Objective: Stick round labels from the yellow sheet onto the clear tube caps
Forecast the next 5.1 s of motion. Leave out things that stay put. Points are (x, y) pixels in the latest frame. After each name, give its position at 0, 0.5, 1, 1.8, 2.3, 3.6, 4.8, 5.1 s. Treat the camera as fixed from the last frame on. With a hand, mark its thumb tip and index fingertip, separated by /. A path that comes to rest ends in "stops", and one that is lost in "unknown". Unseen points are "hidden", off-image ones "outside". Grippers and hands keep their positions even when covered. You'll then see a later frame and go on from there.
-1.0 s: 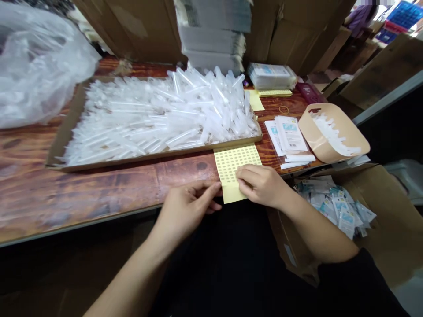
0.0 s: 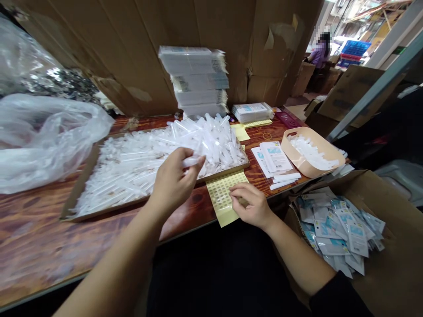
yellow sheet of round labels: (228, 195) (226, 198) (226, 198) (227, 197) (225, 202) (226, 203) (222, 205) (221, 206)
pair of clear plastic tubes: (190, 162) (199, 224) (198, 225) (186, 250) (211, 244) (216, 235) (212, 237) (210, 236)
left hand: (202, 159)/(198, 163) (212, 208)/(204, 225) (210, 208)/(206, 222) (200, 236)/(196, 248) (227, 229)/(225, 232) (238, 227)/(232, 239) (234, 227)/(230, 234) (232, 227)/(228, 234)
right hand: (235, 196)/(229, 199) (227, 227)/(218, 231) (217, 241)/(206, 232) (226, 219)/(222, 201) (234, 220)/(231, 218) (242, 225)/(239, 235) (236, 223)/(234, 233) (235, 223)/(233, 232)

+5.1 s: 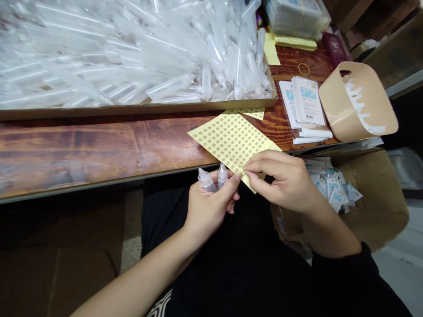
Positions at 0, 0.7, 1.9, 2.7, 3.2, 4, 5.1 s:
yellow sheet of round labels: (234, 146) (234, 145) (234, 143) (234, 143) (234, 143) (239, 138) (233, 145)
pair of clear plastic tubes: (214, 180) (214, 180) (197, 194) (203, 192) (204, 191) (293, 118) (281, 102)
left hand: (244, 174)/(236, 181) (242, 174)/(235, 181) (193, 165)/(197, 189) (199, 171)/(201, 189) (200, 166)/(202, 190) (265, 164)/(246, 184) (252, 163)/(243, 163)
right hand: (251, 171)/(246, 180) (248, 168)/(244, 178) (211, 231)/(200, 233) (205, 232)/(194, 221) (195, 225)/(197, 216) (301, 132)/(307, 124) (254, 164)/(247, 164)

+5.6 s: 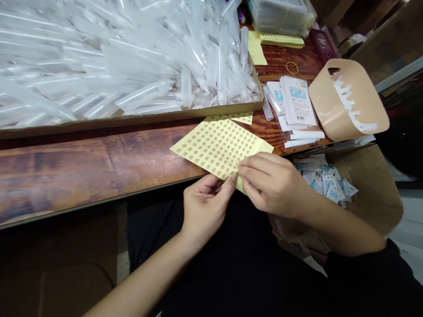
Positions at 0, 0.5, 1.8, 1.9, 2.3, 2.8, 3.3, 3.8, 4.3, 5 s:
yellow sheet of round labels: (222, 151) (222, 152) (222, 150) (221, 149) (218, 146) (217, 146) (218, 147) (217, 147) (220, 153) (208, 163)
left hand: (244, 175)/(239, 173) (242, 174)/(240, 173) (237, 184)/(232, 183) (234, 185)/(232, 183) (226, 186)/(231, 183) (222, 185)/(230, 182) (222, 185)/(230, 179) (224, 184)/(229, 181) (217, 179)/(217, 184) (211, 198)/(202, 201)
right hand: (244, 174)/(242, 186) (243, 170)/(242, 183) (239, 181)/(233, 183) (236, 183)/(231, 187) (228, 183)/(231, 190) (224, 181)/(230, 191) (225, 180)/(227, 191) (226, 177)/(224, 189) (238, 192)/(236, 187) (263, 171)/(255, 174)

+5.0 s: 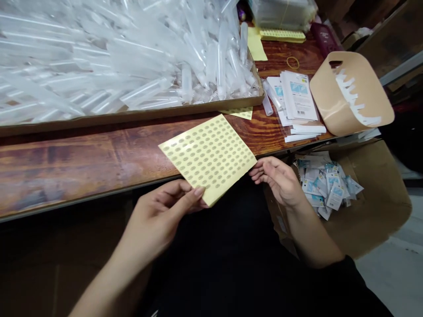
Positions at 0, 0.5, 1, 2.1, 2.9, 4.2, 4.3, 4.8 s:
yellow sheet of round labels: (208, 158) (197, 174) (218, 164) (232, 146) (233, 141) (215, 142) stops
left hand: (210, 189)/(202, 193) (178, 195)/(177, 197) unknown
right hand: (262, 164)/(255, 168) (239, 189)/(241, 188) (242, 189)/(242, 197) (235, 191)/(222, 198) (248, 160)/(248, 171) (199, 181)/(191, 166) (204, 179)/(194, 168) (213, 176)/(202, 171)

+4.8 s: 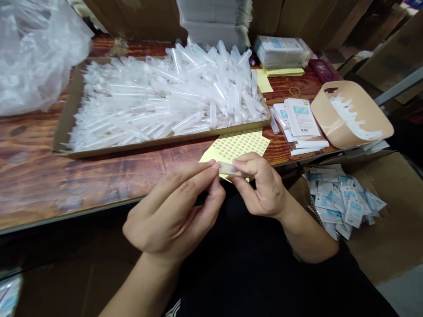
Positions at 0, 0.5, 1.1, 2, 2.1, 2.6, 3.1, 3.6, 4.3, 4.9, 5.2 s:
clear plastic tube: (231, 169) (239, 176) (237, 180) (232, 185) (232, 185) (236, 185) (237, 186) (232, 189) (219, 207) (228, 196) (235, 197)
left hand: (212, 181)/(224, 168) (222, 178)/(230, 170) (221, 189)/(238, 177) (216, 190)/(235, 183) (216, 190)/(234, 184) (216, 195)/(235, 192) (214, 196)/(225, 185) (218, 195)/(226, 183) (230, 205)/(225, 200) (241, 189)/(238, 195) (254, 192)/(239, 199)
right hand: (235, 179)/(231, 173) (239, 188)/(243, 177) (237, 189)/(242, 179) (232, 194)/(235, 183) (232, 194)/(235, 184) (232, 195)/(234, 184) (231, 195)/(232, 186) (232, 198)/(233, 186) (232, 207)/(234, 205) (242, 199)/(243, 187) (247, 200)/(248, 189)

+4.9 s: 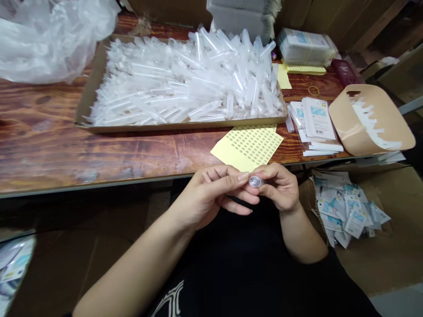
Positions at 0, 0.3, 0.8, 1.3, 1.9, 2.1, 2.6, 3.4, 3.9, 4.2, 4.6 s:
clear plastic tube: (255, 181) (263, 183) (322, 141) (328, 109) (335, 76) stops
left hand: (260, 179)/(252, 185) (273, 184)/(252, 190) (253, 161)/(246, 174) (256, 172)/(248, 179) (258, 185)/(247, 197) (245, 178)/(241, 180) (249, 172)/(253, 170) (245, 167)/(245, 168) (234, 161)/(235, 162) (230, 148)/(231, 148) (229, 135)/(230, 136)
right hand: (254, 191)/(255, 179) (259, 193)/(260, 182) (305, 150)/(307, 143) (315, 113)/(304, 105) (261, 172)/(260, 179) (258, 172)/(258, 179) (255, 170)/(255, 181) (249, 171)/(249, 179) (256, 169)/(260, 187) (275, 108)/(283, 116) (268, 120)/(270, 119)

